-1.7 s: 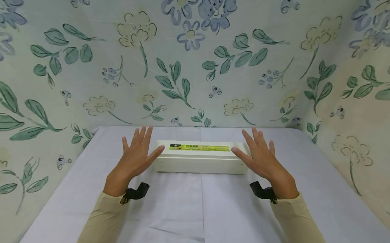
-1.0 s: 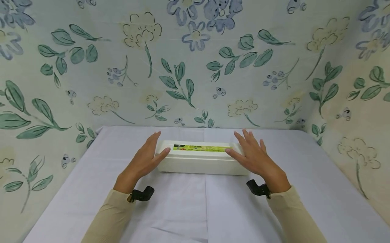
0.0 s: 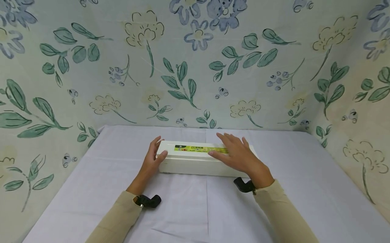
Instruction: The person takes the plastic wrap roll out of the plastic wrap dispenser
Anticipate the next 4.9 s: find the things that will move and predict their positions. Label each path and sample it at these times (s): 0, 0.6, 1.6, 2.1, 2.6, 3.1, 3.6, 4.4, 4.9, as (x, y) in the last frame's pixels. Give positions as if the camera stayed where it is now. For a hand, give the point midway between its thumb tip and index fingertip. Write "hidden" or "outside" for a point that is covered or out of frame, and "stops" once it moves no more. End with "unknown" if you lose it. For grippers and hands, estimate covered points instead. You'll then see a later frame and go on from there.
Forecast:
left hand: (166, 143) (168, 149) (170, 152) stops
right hand: (217, 143) (209, 145) (210, 152) stops

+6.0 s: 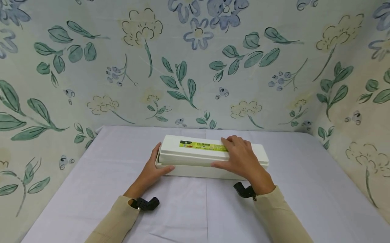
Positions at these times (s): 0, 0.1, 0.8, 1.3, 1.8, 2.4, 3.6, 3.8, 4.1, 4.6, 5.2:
white dispenser lid with green label: (214, 148) (215, 148) (226, 143) (234, 141) (239, 140) (248, 139) (255, 138) (257, 138) (259, 140) (265, 142) (270, 142)
right hand: (219, 152) (220, 152) (230, 147) (238, 145) (243, 143) (251, 141) (256, 139) (257, 138) (260, 141) (266, 142) (270, 141)

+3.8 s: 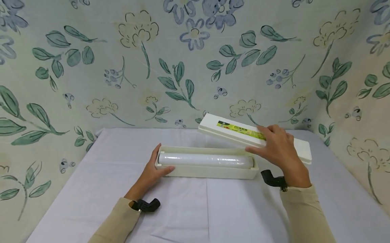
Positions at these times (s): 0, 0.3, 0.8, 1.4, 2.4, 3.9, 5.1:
white dispenser lid with green label: (255, 137) (258, 139) (264, 140) (269, 140) (281, 139) (288, 141) (294, 147)
right hand: (256, 137) (259, 139) (265, 141) (269, 140) (281, 140) (287, 141) (294, 146)

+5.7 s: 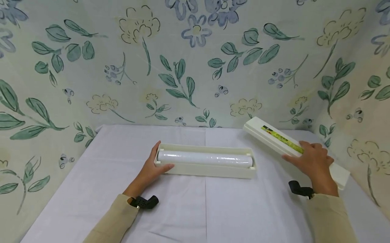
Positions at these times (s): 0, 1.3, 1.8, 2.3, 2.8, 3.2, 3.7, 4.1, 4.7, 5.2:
white dispenser lid with green label: (296, 149) (299, 153) (300, 154) (301, 156) stops
right hand: (296, 150) (300, 154) (300, 155) (302, 156) (302, 158) stops

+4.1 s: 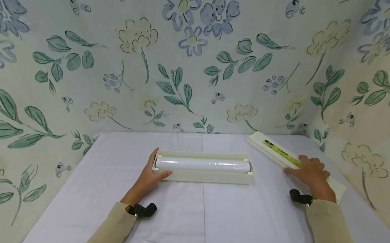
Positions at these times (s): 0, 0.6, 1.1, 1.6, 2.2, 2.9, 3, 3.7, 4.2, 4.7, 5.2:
right hand: (298, 166) (298, 166) (296, 164) (293, 160) (289, 156) (282, 150) (280, 150) (271, 149) (267, 149) (262, 150) (259, 150)

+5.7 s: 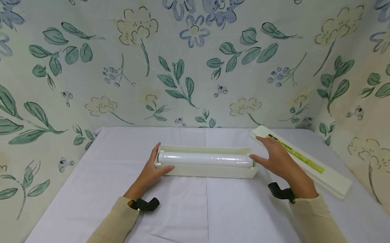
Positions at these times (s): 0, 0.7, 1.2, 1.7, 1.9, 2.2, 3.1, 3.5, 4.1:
right hand: (258, 147) (251, 150) (246, 155) (243, 157) (242, 158) (241, 158) (233, 158) (230, 159) (226, 162)

